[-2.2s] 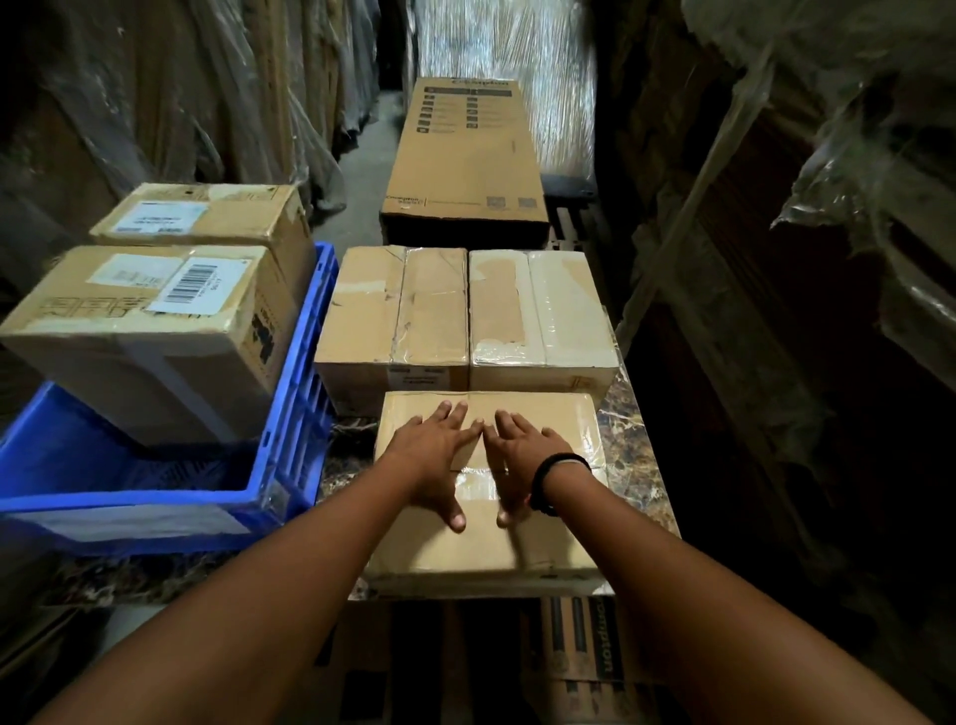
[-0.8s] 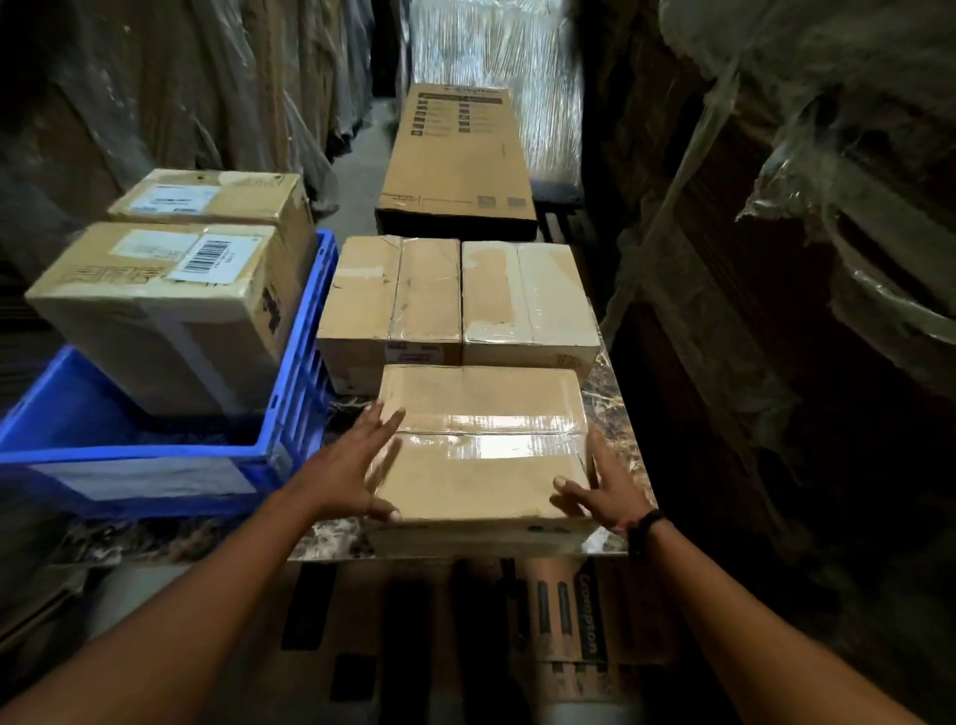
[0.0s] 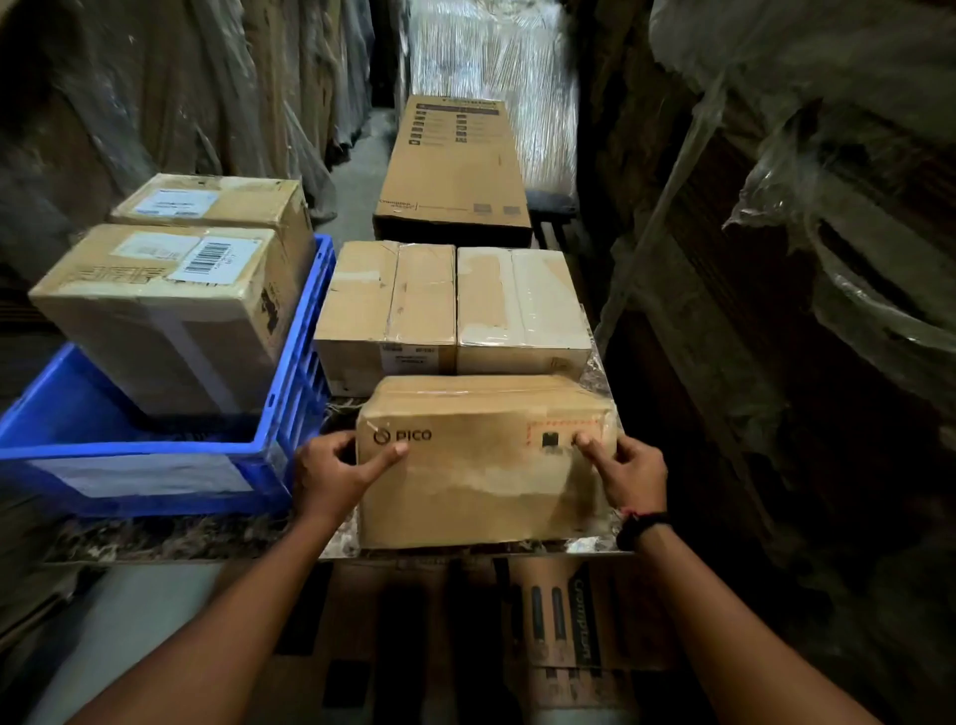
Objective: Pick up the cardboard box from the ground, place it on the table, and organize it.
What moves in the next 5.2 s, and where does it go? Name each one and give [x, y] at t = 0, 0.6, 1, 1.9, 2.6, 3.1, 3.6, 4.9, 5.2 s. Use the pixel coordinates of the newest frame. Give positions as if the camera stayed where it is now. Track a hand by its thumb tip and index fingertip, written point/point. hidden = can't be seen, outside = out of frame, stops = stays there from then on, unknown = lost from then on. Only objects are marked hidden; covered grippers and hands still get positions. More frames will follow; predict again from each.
taped PICO cardboard box with barcode labels: [485, 463] [477, 429] [476, 428] [476, 428] [476, 428] [478, 430] [480, 437] [469, 458] [469, 458]
left hand: [403, 446]/[381, 453] [398, 362]/[376, 388] [452, 396]/[434, 327] [412, 432]/[422, 350] [415, 424]/[403, 351] [407, 484]/[372, 444] [392, 444]/[377, 446] [437, 499]/[450, 394] [434, 498]/[451, 394]
right hand: [580, 437]/[587, 443] [562, 379]/[575, 399] [503, 392]/[518, 340] [524, 436]/[523, 359] [534, 436]/[541, 361] [541, 495]/[582, 430] [564, 468]/[573, 442] [471, 499]/[461, 408] [477, 492]/[460, 408]

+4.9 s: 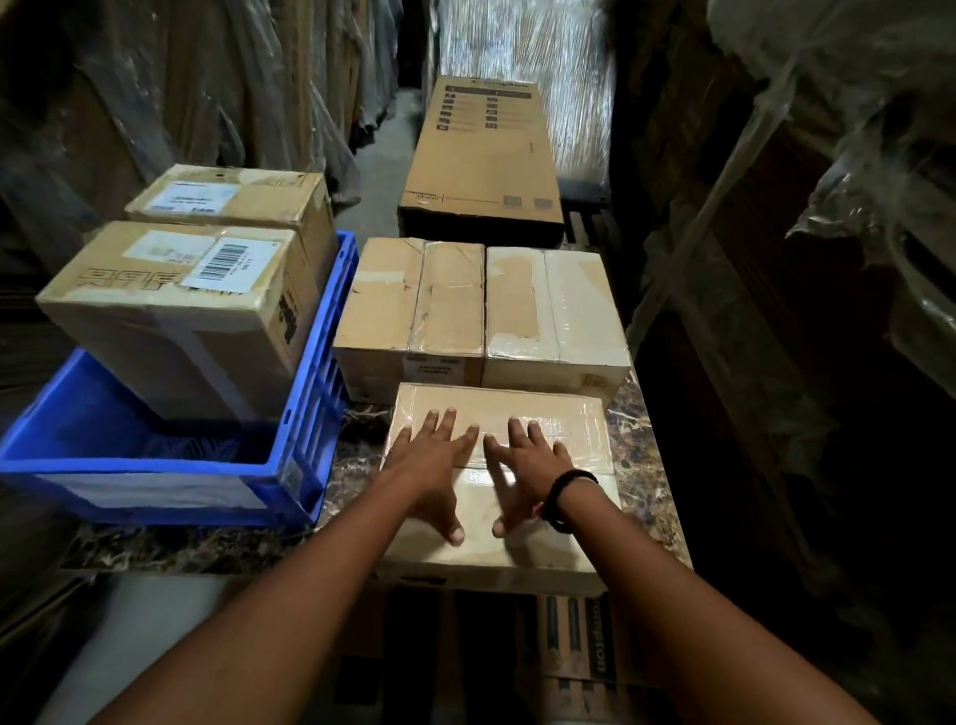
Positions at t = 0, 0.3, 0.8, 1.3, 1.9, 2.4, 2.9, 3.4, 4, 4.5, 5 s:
taped PICO cardboard box with barcode labels: [496, 486] [496, 486] [496, 486] [496, 486] [497, 491] [506, 485] [511, 454] [513, 441] stops
left hand: [460, 533]/[477, 416] [457, 533]/[478, 416] [410, 533]/[442, 422] [407, 548]/[427, 445] [412, 587]/[395, 534] [413, 488]/[392, 474] [425, 411]/[407, 432] [434, 374]/[391, 400] [496, 450]/[493, 363] [472, 452]/[472, 359] [466, 452]/[460, 365]
right hand: [496, 534]/[488, 430] [503, 526]/[487, 430] [567, 506]/[533, 442] [565, 534]/[553, 464] [567, 586]/[603, 521] [596, 507]/[614, 488] [608, 409]/[616, 436] [589, 378]/[615, 400] [501, 446]/[514, 370] [551, 447]/[563, 371] [565, 442]/[575, 382]

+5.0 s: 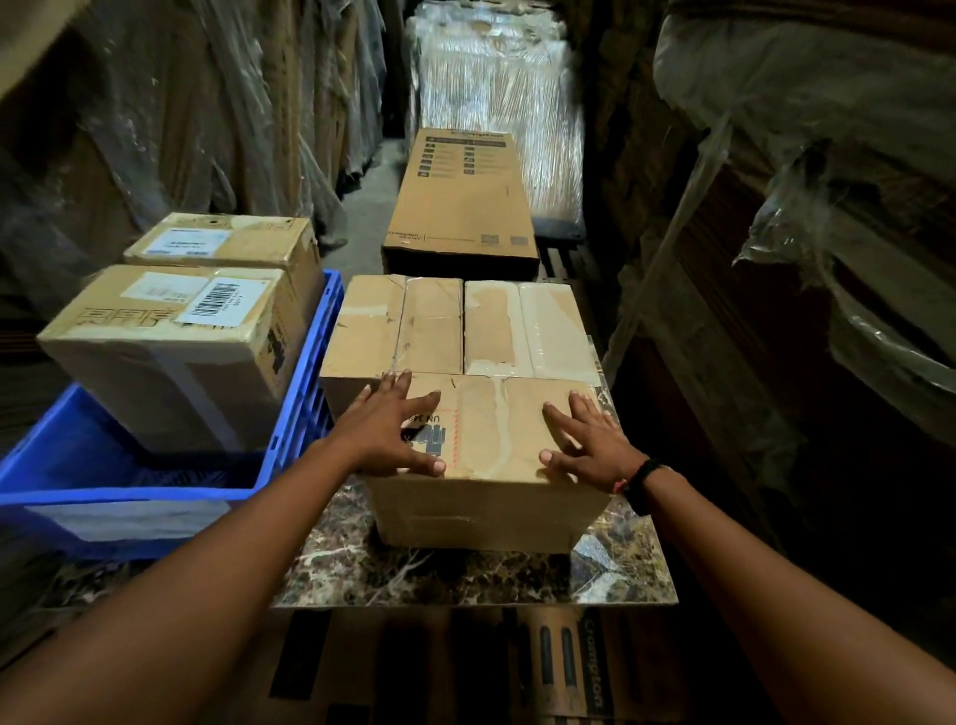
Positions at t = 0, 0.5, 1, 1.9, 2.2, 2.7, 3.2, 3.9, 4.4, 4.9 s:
taped PICO cardboard box with barcode labels: [488, 460] [488, 460] [490, 456] [519, 427] [521, 426] [516, 428] stops
left hand: [445, 468]/[437, 387] [438, 459]/[427, 398] [418, 437]/[378, 412] [428, 440]/[445, 462] [415, 403]/[461, 421] [496, 417]/[505, 342] [501, 424]/[511, 354] [482, 417]/[481, 360] [429, 423]/[414, 367] [433, 506]/[435, 468]
right hand: [537, 455]/[545, 400] [543, 456]/[550, 408] [612, 460]/[580, 466] [461, 412]/[533, 358] [425, 439]/[477, 374] [519, 399]/[528, 338] [530, 410]/[520, 357] [557, 410]/[543, 366] [614, 420]/[633, 385] [576, 518]/[573, 483]

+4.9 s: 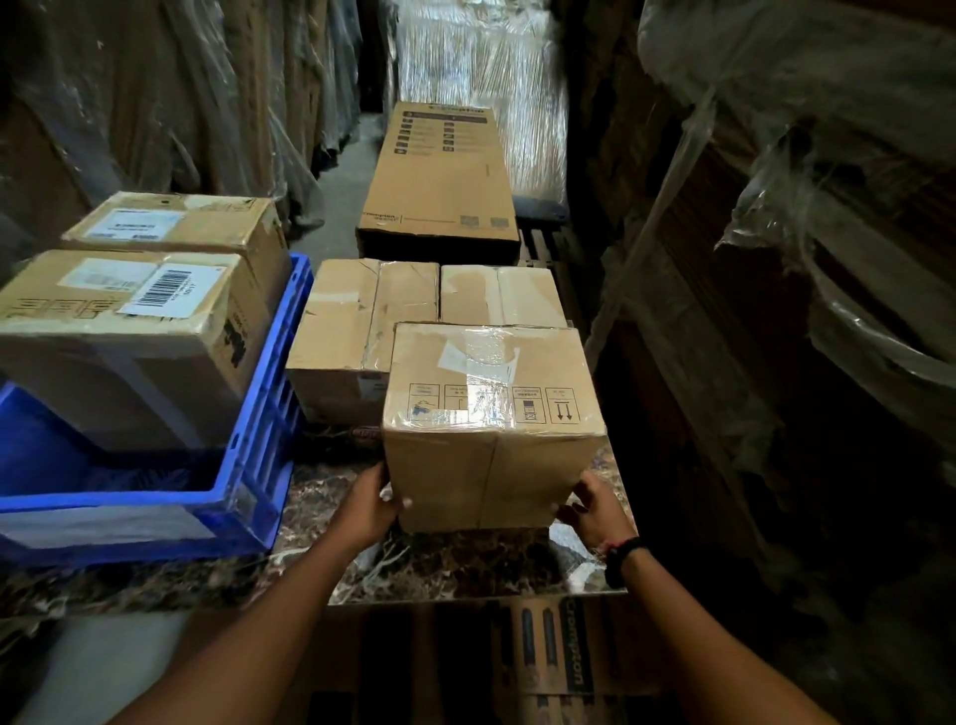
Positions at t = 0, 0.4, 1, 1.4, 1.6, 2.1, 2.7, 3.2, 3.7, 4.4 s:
taped PICO cardboard box with barcode labels: [490, 426] [448, 424] [476, 400] [471, 386] [476, 382] [477, 424] [443, 412] [447, 424] [462, 451] [472, 453]
left hand: [406, 502]/[408, 462] [385, 493]/[387, 467] [382, 427]/[369, 394] [354, 374]/[366, 374] [341, 360]/[364, 374] [294, 328]/[353, 383] [271, 361]/[322, 364] [292, 381]/[318, 406] [335, 399]/[366, 429] [345, 416]/[378, 433]
right hand: [553, 511]/[550, 477] [536, 494]/[558, 436] [562, 427]/[575, 393] [583, 396]/[597, 386] [610, 369]/[599, 378] [673, 341]/[600, 355] [609, 406]/[595, 343] [585, 387]/[563, 393] [569, 428]/[548, 430] [568, 444]/[555, 444]

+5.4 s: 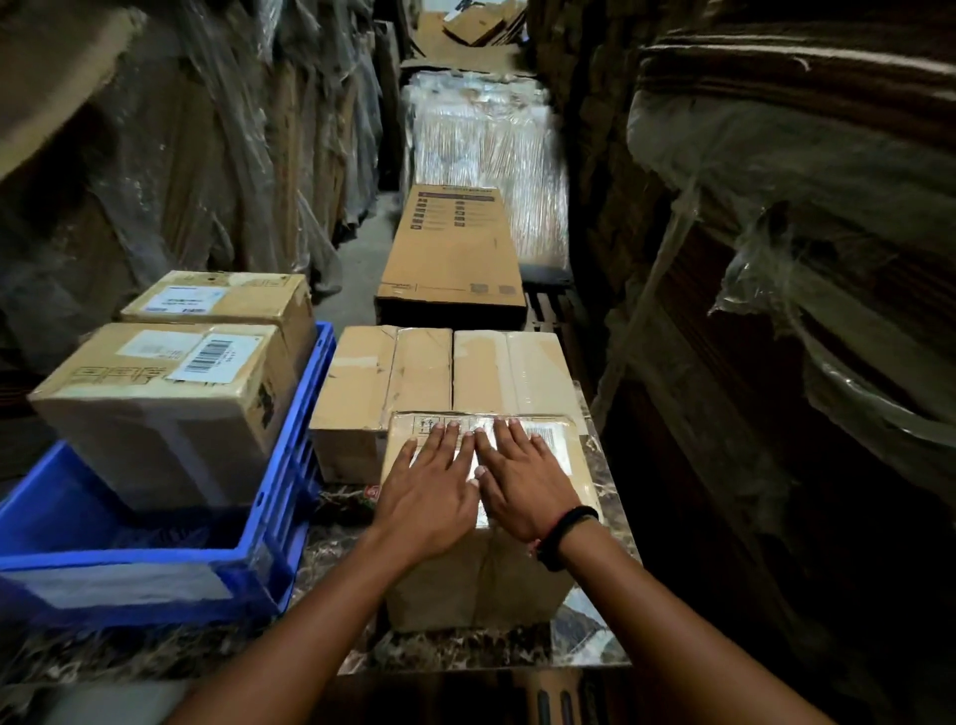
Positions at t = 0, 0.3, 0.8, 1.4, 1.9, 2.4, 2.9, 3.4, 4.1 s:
taped PICO cardboard box with barcode labels: [481, 516] [481, 516] [481, 516] [481, 516] [495, 543] [505, 484] [469, 422] [429, 370] [396, 342]
left hand: [476, 472]/[470, 423] [467, 460]/[447, 410] [457, 453]/[431, 403] [452, 458]/[398, 400] [445, 505]/[427, 530] [431, 520]/[422, 486] [398, 536]/[365, 461] [358, 444]/[340, 397] [347, 399]/[324, 365]
right hand: [479, 464]/[480, 425] [515, 463]/[530, 418] [519, 467]/[533, 416] [520, 459]/[550, 408] [557, 481]/[563, 499] [602, 464]/[597, 481] [558, 512]/[587, 447] [484, 453]/[508, 411] [442, 391]/[459, 358]

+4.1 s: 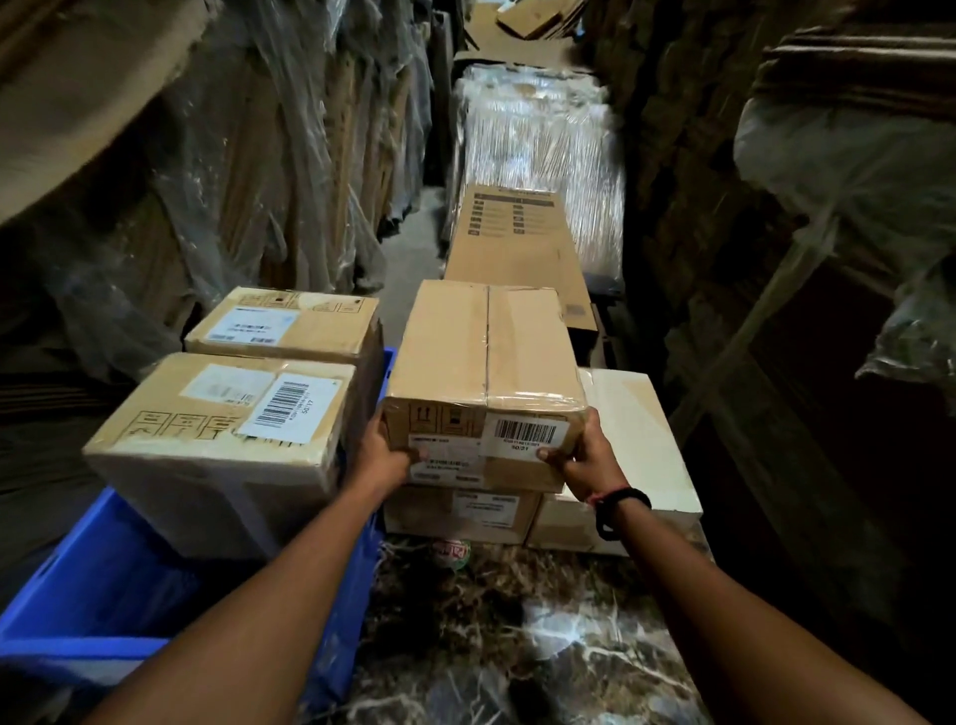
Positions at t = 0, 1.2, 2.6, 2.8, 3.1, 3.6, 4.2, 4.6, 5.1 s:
left hand: [429, 458]/[402, 412] [413, 455]/[389, 426] [391, 504]/[357, 433] [322, 599]/[277, 547] outside unknown
right hand: [542, 458]/[564, 420] [531, 464]/[549, 420] [517, 518]/[522, 438] [477, 585]/[467, 506] outside unknown

